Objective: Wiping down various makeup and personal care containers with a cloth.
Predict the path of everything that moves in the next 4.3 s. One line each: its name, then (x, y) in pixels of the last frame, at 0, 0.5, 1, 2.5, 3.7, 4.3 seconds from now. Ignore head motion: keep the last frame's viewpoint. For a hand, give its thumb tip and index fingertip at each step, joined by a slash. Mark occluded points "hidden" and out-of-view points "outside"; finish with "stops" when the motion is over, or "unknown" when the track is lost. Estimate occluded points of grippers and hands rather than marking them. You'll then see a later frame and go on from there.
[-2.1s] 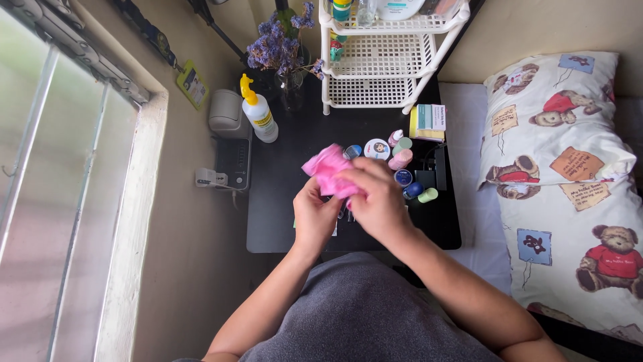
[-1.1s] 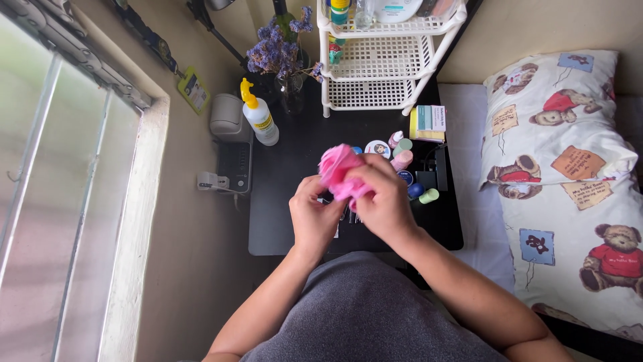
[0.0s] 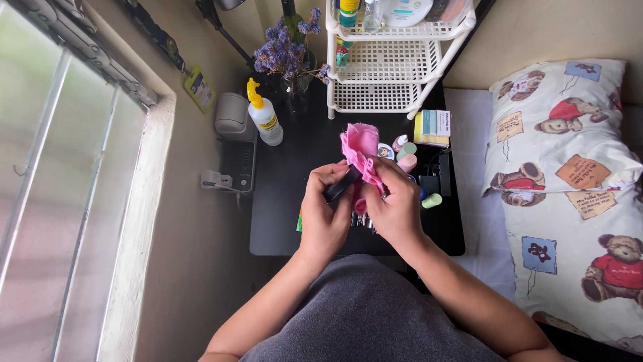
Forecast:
pink cloth: (362, 151) (356, 168) (359, 170) (333, 179) (357, 176) (388, 206)
round black compact: (343, 184) (335, 188) (337, 189) hidden (340, 189) (363, 180)
left hand: (352, 187)/(343, 177) (349, 190)/(340, 183) (350, 191)/(338, 181) (313, 163)/(345, 169) (327, 167)/(356, 170) (346, 174)/(345, 169)
right hand: (372, 179)/(364, 160) (370, 189)/(357, 170) (370, 187)/(361, 172) (343, 197)/(333, 180) (363, 200)/(348, 180) (381, 189)/(378, 193)

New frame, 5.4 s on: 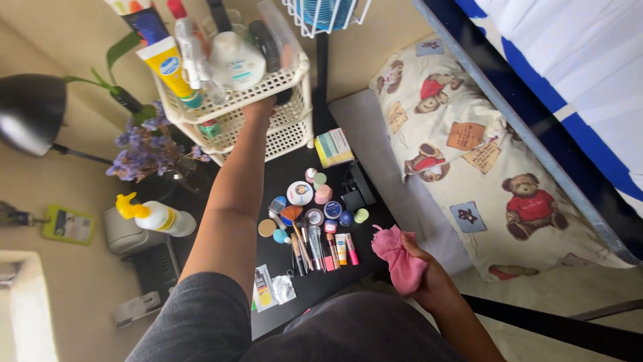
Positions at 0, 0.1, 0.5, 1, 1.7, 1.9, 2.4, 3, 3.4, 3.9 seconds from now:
pink cloth: (399, 259) (400, 259) (391, 258) (373, 261) (385, 268) (361, 259) (229, 282) (236, 261) (236, 270) (243, 298)
round white compact with cartoon girl on lid: (299, 193) (299, 193) (299, 193) (299, 193) (290, 186) (283, 210) (250, 285) (247, 269) (251, 275) (246, 270)
left hand: (276, 98)/(265, 90) (273, 83)/(265, 83) (268, 74)/(262, 83) (301, 185)/(288, 174) (300, 201)/(281, 176) (294, 232)/(265, 188) (224, 291)/(250, 264) (210, 276)/(230, 254) (219, 276)/(239, 257) (214, 279)/(235, 260)
right hand: (408, 236)/(396, 234) (409, 236)/(397, 234) (399, 234)/(385, 234) (378, 238)/(366, 235) (392, 245)/(377, 242) (366, 239)/(355, 234) (247, 299)/(233, 288) (250, 271)/(238, 262) (254, 282)/(230, 273) (267, 299)/(237, 298)

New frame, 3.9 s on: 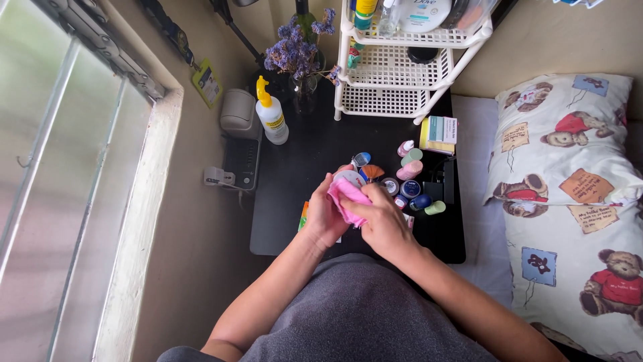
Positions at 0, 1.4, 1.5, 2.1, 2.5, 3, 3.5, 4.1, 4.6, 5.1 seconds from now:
pink cloth: (348, 200) (374, 187) (365, 209) (369, 181) (373, 184) (371, 204) (368, 198) (372, 199) (382, 200) (371, 204)
round white compact with cartoon girl on lid: (348, 184) (357, 197) (356, 194) (357, 194) (356, 192) (354, 186) (350, 183) (350, 184) (350, 176) (360, 187)
left hand: (328, 173)/(353, 169) (338, 178)/(363, 176) (337, 176)/(363, 173) (335, 175)/(358, 173) (336, 173)/(358, 173) (332, 167)/(357, 164) (328, 168)/(353, 160) (327, 170)/(351, 160) (322, 166)/(342, 151) (339, 174)/(356, 162)
right hand: (364, 213)/(345, 197) (379, 214)/(364, 191) (375, 227)/(360, 204) (375, 211)/(363, 185) (382, 210)/(369, 181) (383, 225)/(367, 197) (377, 222)/(362, 196) (382, 223)/(364, 197) (387, 223)/(373, 195) (381, 222)/(361, 193)

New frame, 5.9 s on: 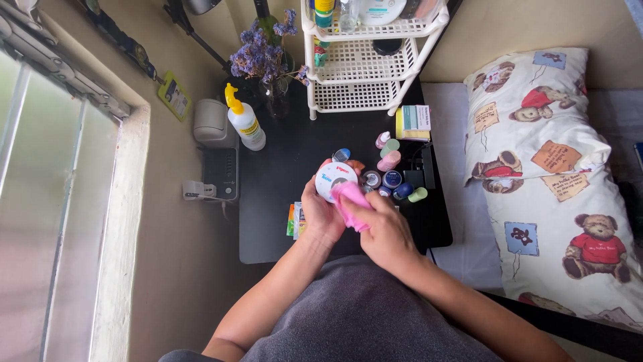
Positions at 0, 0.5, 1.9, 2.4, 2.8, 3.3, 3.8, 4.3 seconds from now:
pink cloth: (351, 203) (377, 178) (346, 189) (347, 180) (335, 203) (359, 189) (342, 181) (334, 206)
round white compact with cartoon girl on lid: (336, 181) (328, 176) (336, 186) (341, 194) (345, 184) (337, 189) (339, 196) (334, 185)
left hand: (320, 174)/(333, 160) (309, 167)/(322, 153) (325, 176)/(342, 166) (331, 177)/(348, 169) (327, 176)/(347, 166) (322, 176)/(341, 163) (327, 177)/(346, 169) (313, 172)/(336, 167)
right hand: (367, 220)/(346, 194) (381, 200)/(367, 176) (357, 206)/(335, 183) (357, 203)/(336, 179) (351, 217)/(329, 196) (366, 208)/(344, 186) (355, 204)/(335, 180) (350, 219)/(328, 202)

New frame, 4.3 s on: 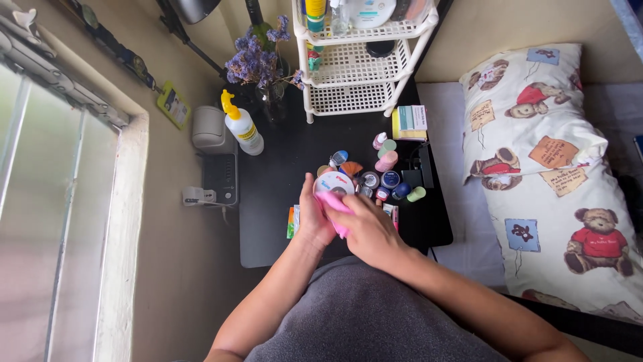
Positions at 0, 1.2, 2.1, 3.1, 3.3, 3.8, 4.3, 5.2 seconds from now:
pink cloth: (334, 209) (349, 203) (347, 188) (333, 187) (335, 201) (341, 175) (335, 209) (346, 172)
round white compact with cartoon girl on lid: (334, 188) (336, 191) (330, 190) (335, 204) (335, 202) (335, 198) (328, 188) (337, 195)
left hand: (312, 176)/(335, 170) (315, 176)/(339, 171) (304, 175)/(339, 166) (325, 179)/(346, 176) (326, 178)/(346, 177) (313, 169)/(348, 169) (303, 170)/(337, 169) (312, 174)/(345, 172)
right hand: (350, 222)/(328, 205) (363, 219)/(339, 198) (357, 211)/(336, 184) (350, 207)/(326, 189) (348, 213)/(322, 196) (354, 199)/(329, 178) (348, 219)/(323, 202) (355, 199)/(335, 173)

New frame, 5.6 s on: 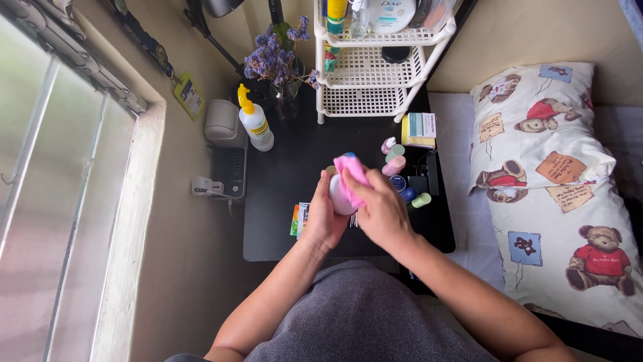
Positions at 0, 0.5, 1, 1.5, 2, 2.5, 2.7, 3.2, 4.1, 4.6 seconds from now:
pink cloth: (352, 176) (343, 191) (359, 183) (349, 197) (336, 184) (339, 179) (345, 174) (355, 165) (364, 164) (340, 192)
round white compact with cartoon girl on lid: (342, 195) (336, 190) (329, 183) (334, 183) (335, 184) (338, 186) (338, 187) (344, 185) (341, 181) (346, 172)
left hand: (322, 173)/(348, 170) (321, 172)/(354, 167) (303, 167)/(331, 155) (307, 175)/(331, 166) (351, 193)/(353, 172) (352, 191)/(350, 167) (354, 190)/(351, 163) (359, 199)/(350, 167) (355, 199)/(343, 160) (356, 192)/(351, 164)
right hand: (363, 202)/(344, 175) (355, 206)/(334, 180) (368, 208)/(354, 175) (361, 219)/(347, 183) (354, 197)/(331, 179) (352, 188)/(339, 173) (355, 188)/(340, 168) (359, 186)/(343, 167) (364, 187)/(348, 166) (354, 200)/(333, 182)

